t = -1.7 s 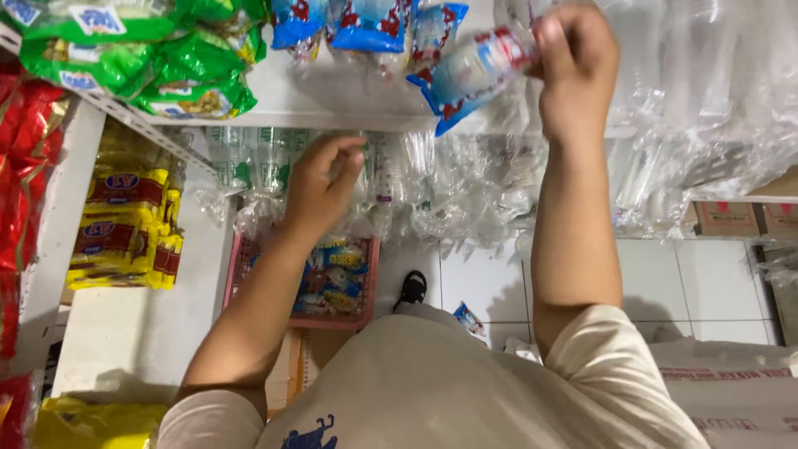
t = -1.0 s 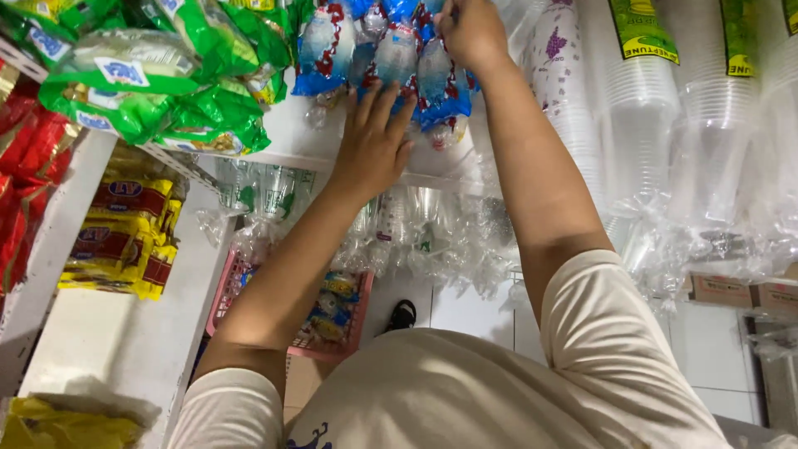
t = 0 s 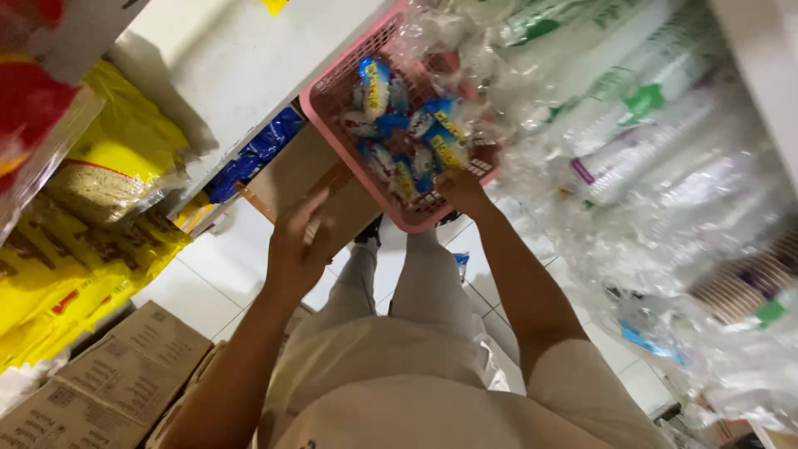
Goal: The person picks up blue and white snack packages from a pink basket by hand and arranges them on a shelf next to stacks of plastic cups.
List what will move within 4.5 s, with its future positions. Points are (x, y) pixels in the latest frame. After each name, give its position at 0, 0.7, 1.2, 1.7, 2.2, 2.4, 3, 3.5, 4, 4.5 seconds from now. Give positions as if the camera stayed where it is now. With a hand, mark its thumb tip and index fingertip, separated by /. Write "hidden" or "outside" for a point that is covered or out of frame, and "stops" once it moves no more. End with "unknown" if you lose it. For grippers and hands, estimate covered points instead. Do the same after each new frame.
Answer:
blue and white snack package: (424, 166) (423, 163) (387, 212) (448, 259) (490, 254) (490, 231) (460, 231) (506, 267) (618, 253) outside
left hand: (328, 224)/(327, 194) (319, 256)/(317, 241) (402, 233)/(399, 200) (465, 275)/(468, 230) (488, 264)/(489, 175) (487, 251)/(487, 167) (435, 221)/(464, 171) (428, 314)/(478, 234) (591, 315)/(599, 260) (796, 235)/outside
right hand: (438, 184)/(439, 181) (419, 175)/(428, 162) (403, 249)/(403, 216) (488, 298)/(486, 303) (548, 341)/(540, 298) (464, 302)/(460, 273) (494, 286)/(482, 285) (579, 285)/(581, 306) (688, 310)/(695, 280) outside

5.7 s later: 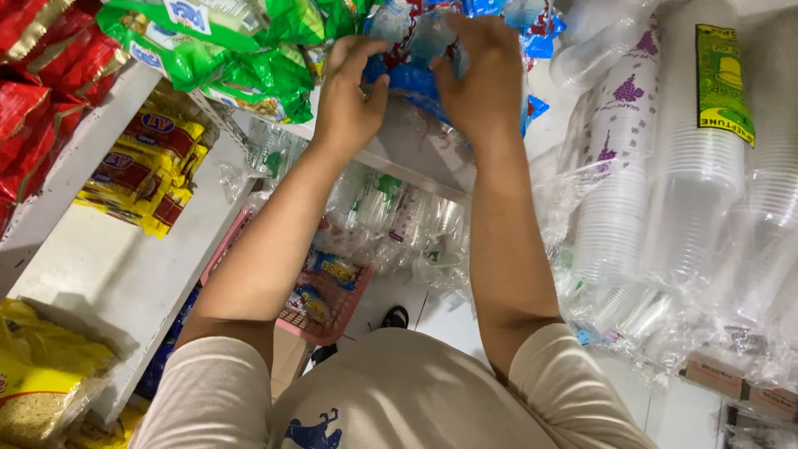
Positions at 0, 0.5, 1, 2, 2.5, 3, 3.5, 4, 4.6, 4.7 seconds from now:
blue and white snack package: (418, 47) (424, 78) stops
blue and white snack package: hidden hidden (314, 314) (297, 310) (278, 339) (304, 333) (371, 339) (418, 360) (350, 299) (340, 301)
left hand: (382, 80)/(386, 43) (264, 265)/(264, 249) (237, 386)/(236, 370) (247, 373)/(252, 366) (250, 316)/(264, 309) (286, 306)/(297, 292) (352, 304)/(352, 297) (401, 316)/(410, 304) (300, 264)/(317, 266) (291, 259)/(308, 260)
right hand: (439, 62)/(452, 19) (347, 290)/(331, 274) (334, 319)/(336, 317) (312, 315)/(298, 313) (301, 355)/(280, 326) (326, 306)/(322, 300) (388, 299)/(388, 297) (434, 305)/(431, 299) (393, 349)/(392, 360) (385, 357)/(390, 368)

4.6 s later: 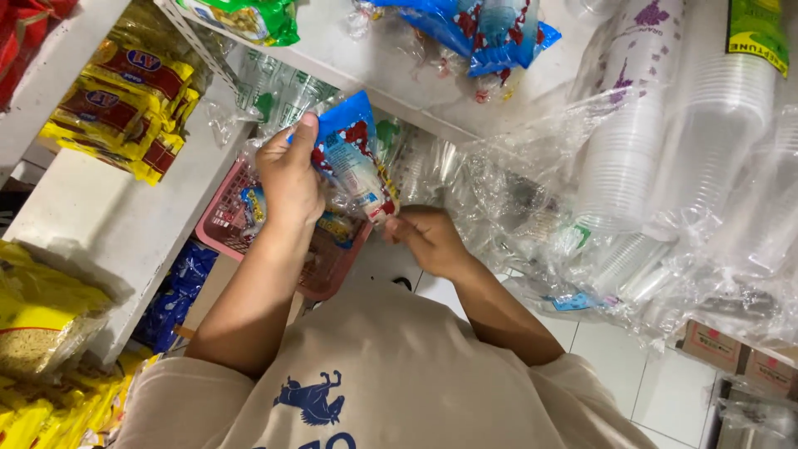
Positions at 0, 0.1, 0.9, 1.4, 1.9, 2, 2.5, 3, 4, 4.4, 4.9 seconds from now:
blue and white snack package: (353, 160) (344, 161) (306, 189) (360, 94) outside outside outside hidden hidden hidden hidden
blue and white snack package: hidden hidden hidden hidden hidden hidden hidden hidden (303, 233) (301, 246) (258, 245)
left hand: (305, 118)/(322, 125) (296, 115)/(313, 121) (267, 137)/(259, 161) (326, 111)/(324, 126) (325, 56)/(327, 28) (313, 63)/(314, 37) (303, 92)/(305, 74) (242, 121)/(249, 110) (219, 306)/(224, 302) (253, 282)/(264, 287) (244, 242)/(274, 223)
right hand: (392, 222)/(391, 236) (384, 226)/(388, 242) (379, 192)/(389, 197) (376, 105)/(421, 55) outside outside outside (479, 57)/(461, 4) (321, 248)/(322, 229) (321, 255)/(319, 250) (300, 228)/(294, 209)

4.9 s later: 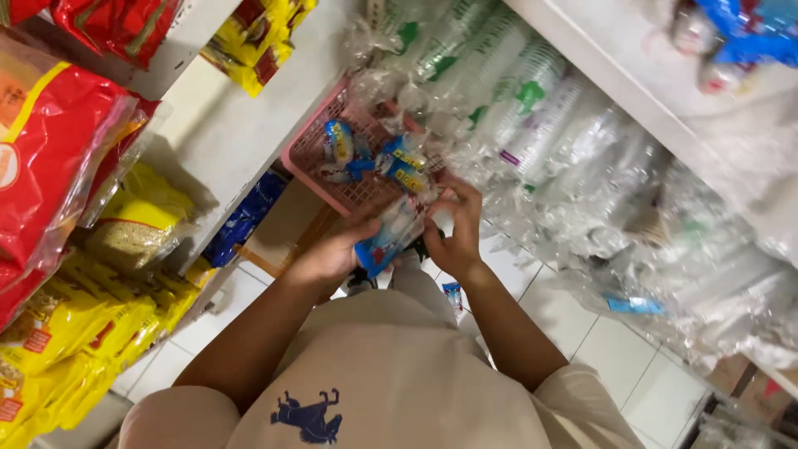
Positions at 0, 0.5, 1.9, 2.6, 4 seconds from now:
blue and white snack package: (391, 233) (476, 254) (706, 333) (687, 302) (629, 306)
left hand: (376, 225)/(398, 207) (470, 293)/(487, 230) (635, 342)/(650, 327) (606, 303)/(601, 288) (561, 300)/(561, 281)
right hand: (426, 221)/(435, 204) (498, 258)/(488, 212) (733, 349)/(726, 294) (723, 321)/(737, 268) (717, 360)/(718, 269)

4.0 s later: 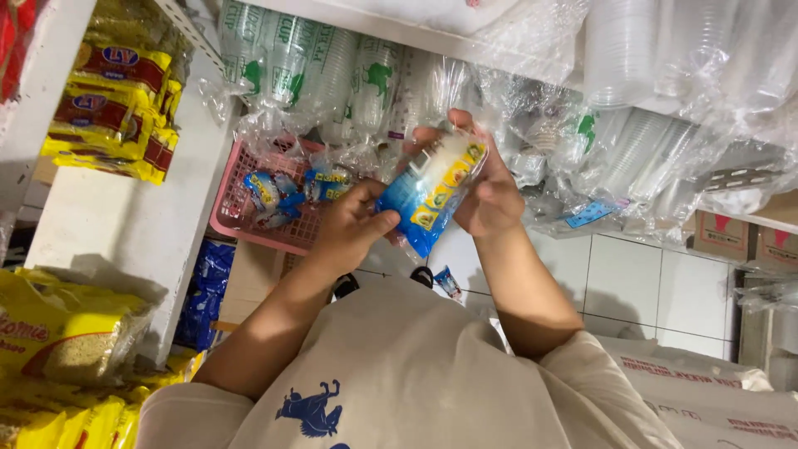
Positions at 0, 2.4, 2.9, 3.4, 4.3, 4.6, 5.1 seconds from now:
blue and white snack package: (275, 180) (275, 180) (275, 180) (333, 192) (294, 217) (294, 206) (322, 210)
left hand: (396, 214)/(399, 200) (311, 71)/(300, 44) (226, 171)/(229, 160) (277, 276)/(277, 271) (271, 226)/(262, 219) (269, 195)/(272, 192) (264, 198)/(274, 198)

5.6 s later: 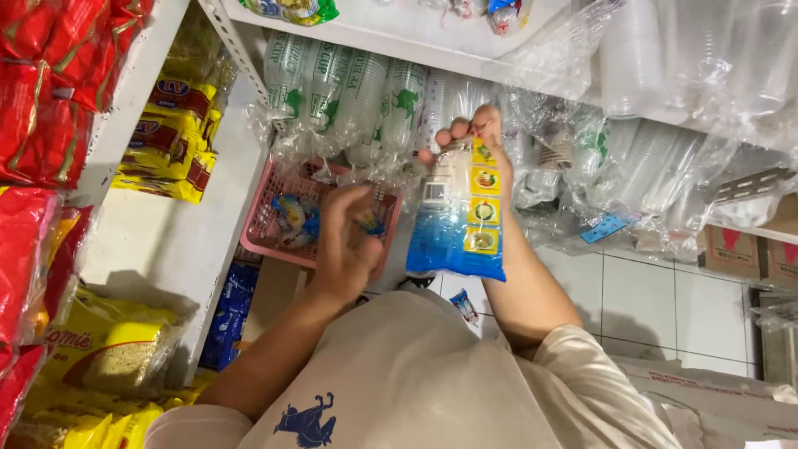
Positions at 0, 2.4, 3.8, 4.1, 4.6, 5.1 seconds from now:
blue and white snack package: (328, 185) (328, 185) (312, 223) (292, 220) (390, 217) (383, 175)
left hand: (386, 244)/(377, 200) (280, 215)/(290, 212) (316, 265)/(305, 258) (307, 226)/(299, 202) (399, 225)/(393, 182) (374, 153)/(387, 152)
right hand: (491, 127)/(480, 128) (431, 122)/(385, 94) (315, 245)/(317, 217) (322, 242)/(310, 210) (400, 164)/(387, 166) (427, 197)/(426, 211)

